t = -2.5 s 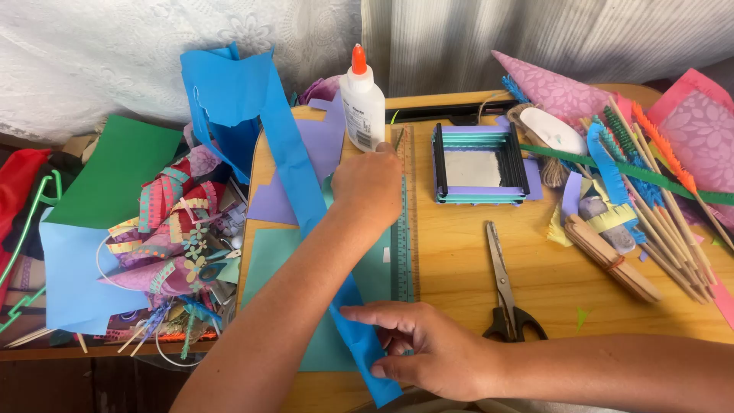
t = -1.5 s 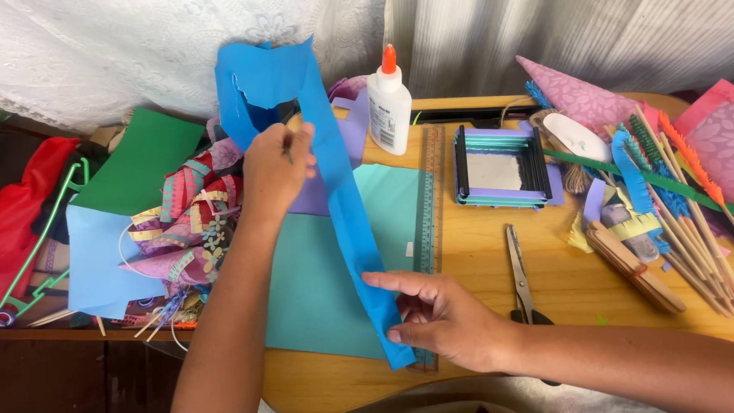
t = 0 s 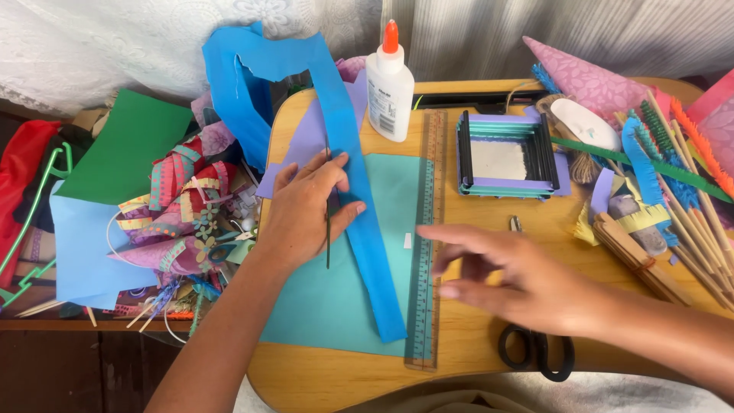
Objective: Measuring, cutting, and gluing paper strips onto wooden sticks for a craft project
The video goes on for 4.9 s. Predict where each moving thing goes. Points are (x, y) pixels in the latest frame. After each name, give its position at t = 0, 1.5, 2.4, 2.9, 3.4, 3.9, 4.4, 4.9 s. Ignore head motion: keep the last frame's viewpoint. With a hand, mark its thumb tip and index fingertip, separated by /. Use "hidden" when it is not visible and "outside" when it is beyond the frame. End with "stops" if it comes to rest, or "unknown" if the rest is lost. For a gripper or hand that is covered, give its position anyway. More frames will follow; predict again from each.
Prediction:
bright blue paper with long strip: (350, 166) (350, 162) (347, 160) (342, 143) stops
clear plastic ruler: (428, 235) (426, 230) (378, 220) (375, 222) (374, 216) stops
left hand: (361, 207)/(341, 196) (362, 202)/(348, 192) (360, 206)/(345, 195) (345, 206)/(344, 194) (343, 209)/(342, 195) (344, 210)/(342, 195) (355, 218)/(344, 199) (374, 232)/(346, 197)
right hand: (447, 295)/(419, 228) (421, 294)/(428, 301) (393, 294)/(354, 290) (384, 285)/(368, 210) (387, 274)/(366, 207) (392, 293)/(365, 203) (392, 293)/(365, 203) (397, 307)/(367, 204)

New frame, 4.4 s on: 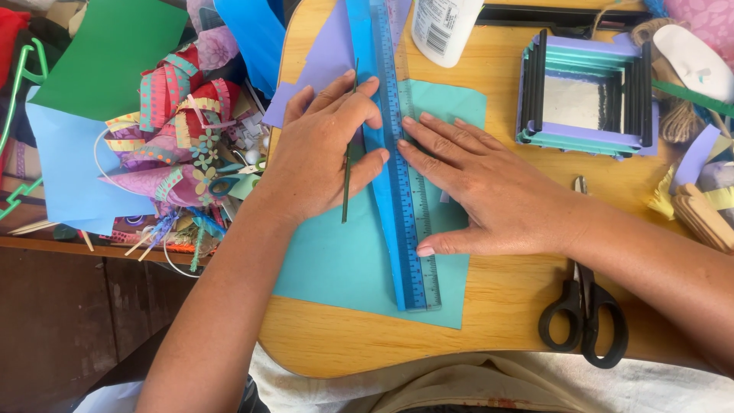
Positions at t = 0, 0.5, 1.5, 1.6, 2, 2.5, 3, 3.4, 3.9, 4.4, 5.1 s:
thin dark green stick: (349, 143) (350, 144) (350, 144) (350, 143) (349, 142) (352, 149) (359, 59) (353, 61) (347, 57) stops
left hand: (381, 160)/(371, 135) (403, 180)/(373, 132) (403, 183)/(372, 133) (404, 183)/(373, 134) (385, 153)/(375, 129) (383, 155)/(376, 126) (378, 64)/(378, 42) (384, 70)/(380, 42) (385, 67)/(376, 39) (375, 69)/(375, 39) (377, 68)/(377, 39)
right hand: (420, 254)/(397, 143) (423, 270)/(399, 144) (424, 270)/(400, 144) (424, 270)/(400, 144) (425, 268)/(400, 139) (425, 268)/(402, 139) (422, 273)/(398, 144) (419, 275)/(399, 144) (418, 270)/(399, 141) stops

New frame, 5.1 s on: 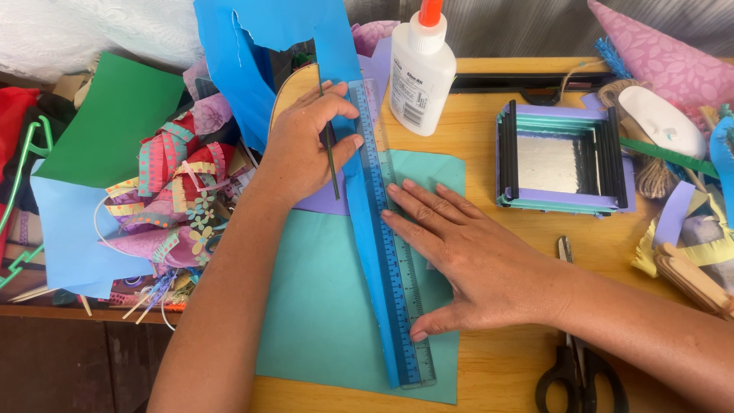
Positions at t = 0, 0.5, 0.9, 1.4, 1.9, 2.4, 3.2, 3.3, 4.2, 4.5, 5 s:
thin dark green stick: (328, 133) (329, 132) (330, 132) (336, 147) (294, 104) (280, 109) (376, 296) (375, 298) (392, 286) (406, 266) (396, 226)
left hand: (360, 140)/(358, 114) (360, 140)/(356, 118) (359, 138)/(357, 118) (360, 137)/(357, 118) (320, 67)/(340, 76) (351, 123)/(360, 130) (407, 376)/(396, 370) (408, 374)/(394, 373) (415, 359)/(377, 368) (418, 349)/(379, 357) (408, 307)/(375, 314)
right hand: (409, 341)/(382, 212) (411, 341)/(382, 213) (411, 344)/(379, 200) (418, 341)/(370, 183) stops

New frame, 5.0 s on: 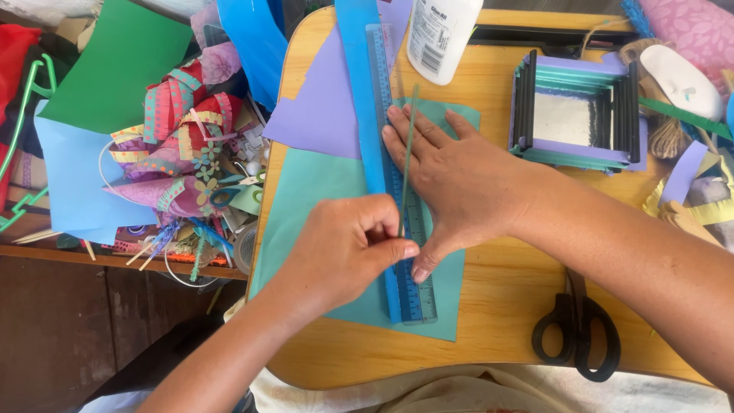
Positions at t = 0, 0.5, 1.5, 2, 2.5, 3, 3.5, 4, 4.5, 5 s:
thin dark green stick: (407, 166) (390, 106) (365, 23) outside outside outside outside (291, 140) (464, 226) (523, 254)
clear plastic ruler: (398, 172) (400, 172) (402, 169) (403, 170) (404, 167) (405, 166) (406, 171) (442, 211) (462, 233) (462, 233)
left hand: (414, 247)/(381, 250) (405, 193)/(373, 192) (392, 99)/(368, 106) (385, 66)/(369, 69) (378, 17)/(363, 25) outside/(359, 5) outside (296, 221)/(280, 175) (467, 305)/(473, 278) (569, 338)/(542, 315)
right hand: (418, 287)/(384, 130) (417, 286)/(385, 130) (419, 286)/(381, 126) (418, 287)/(384, 127) (416, 289)/(383, 126) (414, 291)/(383, 126) (422, 287)/(385, 129) (433, 307)/(396, 184) (539, 255)/(528, 211) (594, 308)/(562, 296)

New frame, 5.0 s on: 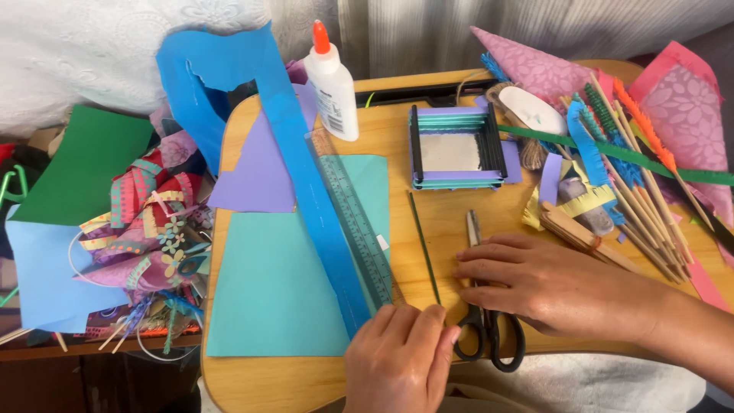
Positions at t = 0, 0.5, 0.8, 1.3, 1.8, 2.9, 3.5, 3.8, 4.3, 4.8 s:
bright blue paper with long strip: (298, 161) (298, 161) (298, 161) (298, 161) (298, 161) (305, 70) (316, 84) (318, 87) stops
black-handled scissors: (485, 298) (483, 322) (457, 330) (303, 282) (351, 281) (341, 274) (346, 267) stops
left hand: (456, 325)/(441, 312) (481, 389)/(452, 357) outside/(427, 353) (311, 329)/(292, 294) (336, 315)/(322, 295) (359, 304)/(323, 273) (366, 290)/(324, 252) stops
right hand: (492, 299)/(467, 294) (491, 301)/(476, 306) (445, 343)/(440, 341) (376, 287)/(360, 270) (362, 324)/(346, 306) (307, 188)/(255, 116) (318, 205)/(268, 137) (318, 208)/(271, 139) stops

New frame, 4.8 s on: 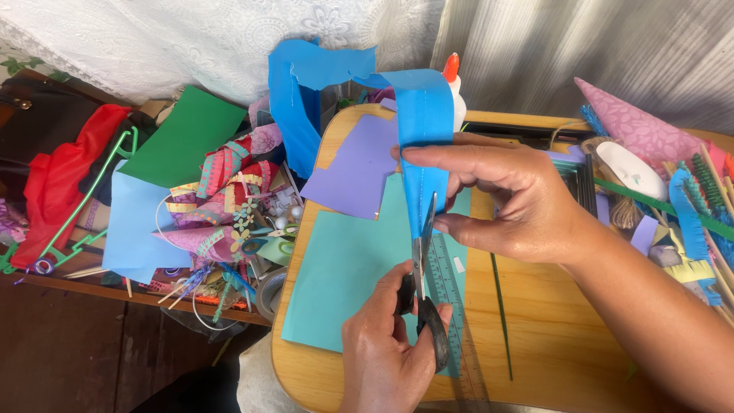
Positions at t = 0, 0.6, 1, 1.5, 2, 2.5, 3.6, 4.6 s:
bright blue paper with long strip: (424, 115) (427, 112) (423, 110) (421, 113) (407, 128) (406, 129) (394, 131) (407, 122)
black-handled scissors: (421, 281) (422, 283) (422, 285) (423, 290) (424, 302) (425, 296) (418, 297) (425, 254)
left hand: (448, 308)/(413, 264) (448, 311)/(426, 273) (448, 314)/(428, 276) (448, 320)/(433, 288) (451, 331)/(429, 290) (453, 325)/(434, 293) (445, 321)/(428, 283) (446, 285)/(428, 268)
right hand: (430, 225)/(413, 156) (432, 226)/(414, 158) (432, 231)/(411, 162) (436, 232)/(412, 160) (441, 244)/(414, 156) (440, 241)/(413, 157) (425, 253)/(398, 158) (433, 227)/(416, 135)

